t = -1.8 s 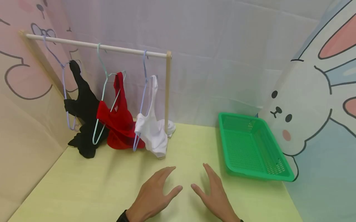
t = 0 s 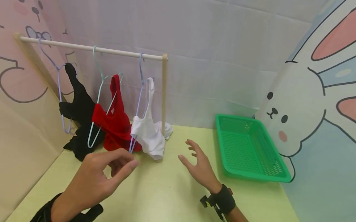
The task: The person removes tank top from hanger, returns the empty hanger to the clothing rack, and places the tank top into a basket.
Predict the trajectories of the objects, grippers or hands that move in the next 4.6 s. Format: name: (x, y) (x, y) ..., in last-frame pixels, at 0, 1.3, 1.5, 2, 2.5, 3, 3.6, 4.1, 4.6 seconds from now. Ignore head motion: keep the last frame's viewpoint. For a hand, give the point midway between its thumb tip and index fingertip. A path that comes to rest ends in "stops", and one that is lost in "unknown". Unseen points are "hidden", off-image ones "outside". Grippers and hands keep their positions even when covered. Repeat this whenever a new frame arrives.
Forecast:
left hand: (134, 165) (130, 111) (132, 106) (135, 101) (138, 96) (140, 94) (143, 97) stops

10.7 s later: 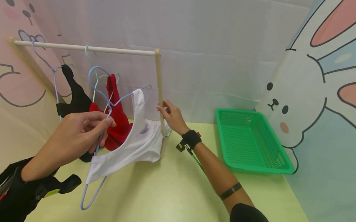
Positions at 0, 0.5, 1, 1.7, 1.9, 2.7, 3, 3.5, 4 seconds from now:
white tank top: (135, 146) (136, 147) (137, 151) (137, 155) (137, 156) (138, 159) stops
lavender wire hanger: (113, 128) (113, 132) (113, 140) (112, 149) (112, 151) (115, 157) stops
left hand: (113, 127) (111, 132) (112, 139) (110, 148) (110, 150) (113, 156) stops

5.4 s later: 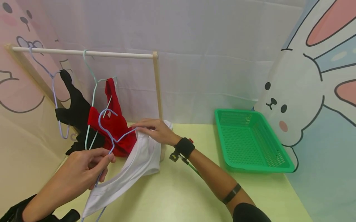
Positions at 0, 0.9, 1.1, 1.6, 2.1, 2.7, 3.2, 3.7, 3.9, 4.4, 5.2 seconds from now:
lavender wire hanger: (115, 162) (113, 164) (112, 165) (111, 167) stops
left hand: (114, 162) (112, 165) (111, 166) (109, 167) (108, 168) (107, 170) stops
right hand: (135, 129) (138, 125) (139, 125) (140, 126) (141, 125) (141, 126) (141, 126) (141, 126) (142, 126) (143, 127) (144, 128)

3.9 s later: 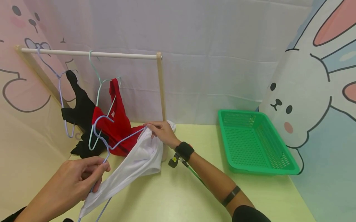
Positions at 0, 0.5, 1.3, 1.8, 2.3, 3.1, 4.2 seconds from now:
white tank top: (140, 163) (140, 163) (141, 163) (143, 163) (144, 162) (146, 159) (147, 159)
lavender wire hanger: (112, 168) (112, 168) (113, 166) (114, 164) (117, 161) (117, 158) (119, 154)
left hand: (108, 170) (108, 171) (109, 168) (112, 164) (114, 161) (114, 159) (117, 155)
right hand: (145, 126) (146, 127) (148, 128) (148, 130) (143, 143) (135, 171) (129, 179)

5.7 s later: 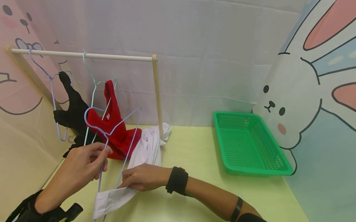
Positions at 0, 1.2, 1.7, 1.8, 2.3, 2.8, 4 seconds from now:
lavender wire hanger: (112, 155) (112, 150) (111, 147) (111, 147) (110, 147) (110, 145) (110, 129)
left hand: (110, 154) (110, 148) (110, 146) (110, 147) (108, 146) (107, 147) (108, 128)
right hand: (123, 189) (128, 195) (128, 197) (129, 198) (130, 200) (134, 183) (141, 157)

